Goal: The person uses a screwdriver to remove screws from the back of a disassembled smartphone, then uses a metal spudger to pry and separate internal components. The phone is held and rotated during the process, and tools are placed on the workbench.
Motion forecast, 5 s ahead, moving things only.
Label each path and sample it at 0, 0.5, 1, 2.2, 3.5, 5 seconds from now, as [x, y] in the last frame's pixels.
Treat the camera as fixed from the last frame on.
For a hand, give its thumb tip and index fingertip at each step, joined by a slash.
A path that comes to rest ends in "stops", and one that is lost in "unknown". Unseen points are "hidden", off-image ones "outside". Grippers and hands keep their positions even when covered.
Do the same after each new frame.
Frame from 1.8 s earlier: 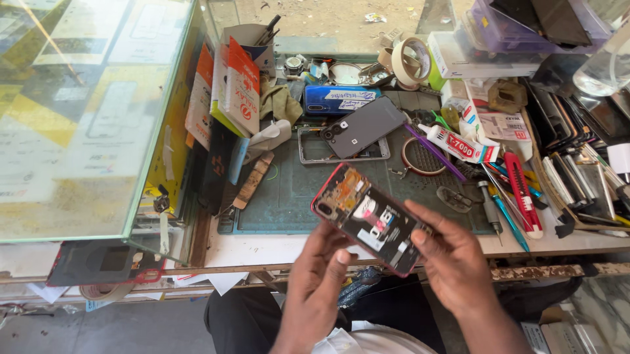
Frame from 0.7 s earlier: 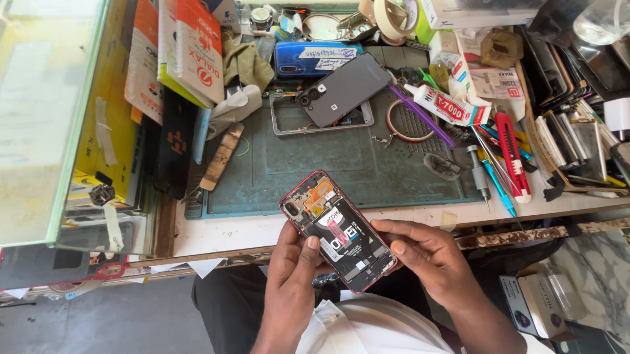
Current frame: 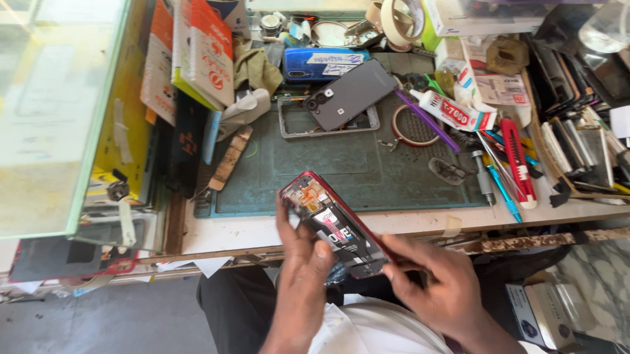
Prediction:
red smartphone with exposed back: [335, 226] [328, 243] [364, 279] [375, 306] [382, 321] [352, 304]
left hand: [320, 243]/[286, 194] [284, 229]/[317, 173] [380, 269]/[365, 217] [392, 306]/[374, 250] [399, 327]/[386, 262] [352, 295]/[356, 242]
right hand: [387, 272]/[390, 236] [348, 331]/[363, 295] [386, 294]/[377, 220] [392, 297]/[399, 267] [410, 335]/[408, 287] [353, 321]/[354, 247]

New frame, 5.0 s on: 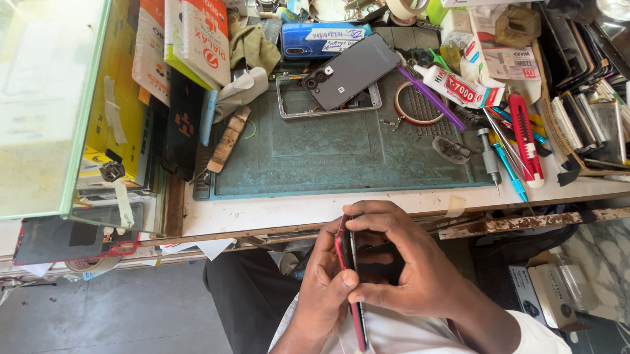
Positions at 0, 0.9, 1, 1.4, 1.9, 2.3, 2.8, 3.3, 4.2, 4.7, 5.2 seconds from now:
red smartphone with exposed back: [351, 281] [347, 272] [348, 272] [342, 260] [341, 252] [346, 258] [339, 258] [341, 259] [339, 262] [339, 265] [348, 265]
left hand: [351, 272]/[356, 221] [377, 285]/[325, 214] [373, 284]/[322, 214] [364, 276]/[307, 208] [361, 269]/[297, 199] [343, 255]/[313, 206] [337, 253]/[314, 207] [339, 253]/[332, 224] [340, 257]/[336, 233] [339, 257]/[339, 240] [340, 273]/[343, 234]
right hand: [352, 298]/[353, 224] [372, 261]/[360, 214] [373, 259]/[363, 215] [372, 247]/[362, 225] [379, 237]/[360, 223] [385, 239]/[366, 228] [379, 239]/[362, 230] [374, 239]/[363, 219] [355, 242]/[357, 228] [355, 247]/[360, 232] [343, 261]/[343, 250]

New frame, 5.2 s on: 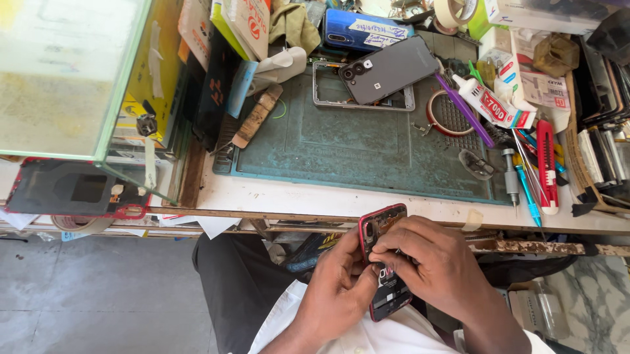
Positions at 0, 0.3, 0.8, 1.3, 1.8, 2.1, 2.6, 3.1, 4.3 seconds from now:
red smartphone with exposed back: [386, 263] [385, 262] [380, 262] [383, 260] [381, 247] [376, 243] [375, 239] stops
left hand: [376, 269]/[382, 230] [374, 268]/[383, 235] [368, 270]/[374, 236] [372, 267]/[378, 236] [369, 267]/[366, 212] [371, 268]/[363, 209] [375, 267]/[359, 207] [379, 263]/[363, 206] [369, 248]/[361, 211]
right hand: [381, 257]/[384, 245] [380, 258]/[384, 242] [375, 260]/[378, 243] [376, 257]/[383, 241] [378, 259]/[380, 249] [378, 257]/[380, 245] [380, 256]/[388, 241] [381, 254]/[387, 239] [402, 237]/[404, 221]

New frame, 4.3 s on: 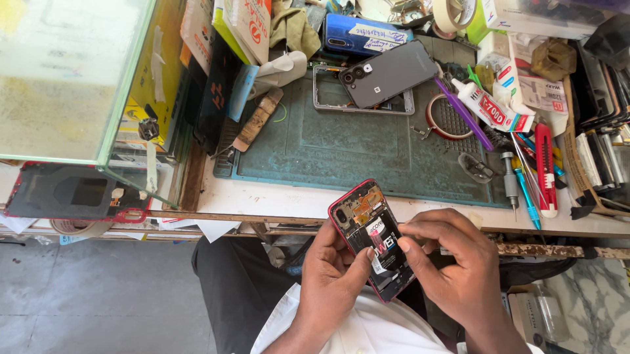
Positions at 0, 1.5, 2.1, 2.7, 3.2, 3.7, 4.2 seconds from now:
red smartphone with exposed back: [374, 241] [376, 249] [387, 257] [371, 273] [367, 267] [367, 264] [367, 258]
metal tweezers: [529, 169] [529, 169] [539, 158] [580, 196] [440, 272] [432, 269] [413, 270]
left hand: [370, 252]/[362, 214] [369, 236]/[364, 216] [381, 240]/[369, 216] [380, 249]/[363, 230] [371, 249]/[358, 229] [368, 249]/[361, 232] [366, 247]/[365, 231]
right hand: [404, 241]/[405, 225] [421, 243]/[420, 226] [547, 187]/[563, 169] [573, 207]/[577, 201] [413, 266]/[412, 244] [401, 259]/[404, 239] [388, 254]/[391, 238]

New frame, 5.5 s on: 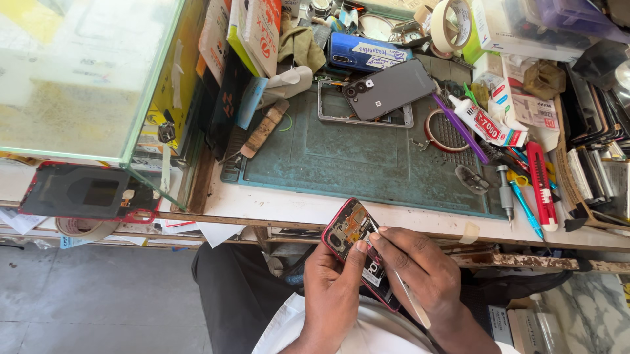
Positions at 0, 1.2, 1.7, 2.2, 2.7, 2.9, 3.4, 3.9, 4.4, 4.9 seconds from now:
red smartphone with exposed back: [364, 256] [368, 255] [369, 254] [373, 275] [369, 282] [368, 285] [367, 284] [366, 287] [368, 289] [369, 293]
metal tweezers: [400, 275] [407, 275] [426, 267] [455, 247] [452, 246] [451, 248] [452, 262] [452, 263] [458, 248] [452, 237]
left hand: [361, 244]/[366, 235] [365, 243]/[369, 236] [362, 242]/[364, 232] [375, 252]/[360, 221] [374, 259]/[362, 235] [375, 260]/[362, 236] [377, 263]/[368, 245] [381, 264]/[370, 242] [388, 265]/[375, 248] [389, 271]/[374, 250]
right hand: [380, 250]/[375, 234] [383, 243]/[387, 233] [393, 245]/[403, 230] [421, 239]/[417, 224] [417, 242]/[413, 226] [413, 242]/[411, 228] [412, 249]/[412, 235] [407, 250]/[408, 237] [416, 245]/[413, 236] [418, 241]/[415, 236]

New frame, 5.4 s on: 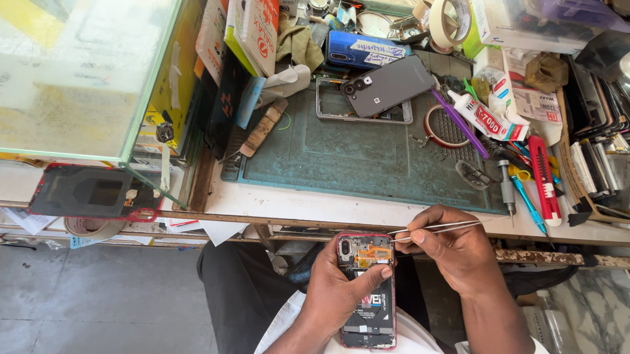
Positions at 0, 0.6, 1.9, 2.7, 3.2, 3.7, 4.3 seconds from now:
red smartphone with exposed back: [367, 289] [367, 287] [377, 281] [362, 242] [336, 172] [349, 158] [335, 136]
metal tweezers: [441, 229] [452, 257] [485, 187] [466, 176] stops
gray precision screwdriver: [507, 189] [507, 189] [507, 189] [511, 186] [535, 171] [441, 136] [411, 125]
left hand: [390, 268]/[375, 246] [387, 265]/[372, 245] [388, 251]/[381, 242] [370, 224]/[357, 217] [370, 172]/[376, 131] [367, 179]/[369, 126] [348, 158]/[339, 117]
right hand: [418, 235]/[414, 231] [410, 249]/[410, 236] [463, 204]/[503, 202] [505, 189]/[524, 190] [534, 176]/[532, 166] [433, 149]/[467, 101] [400, 141]/[428, 91]

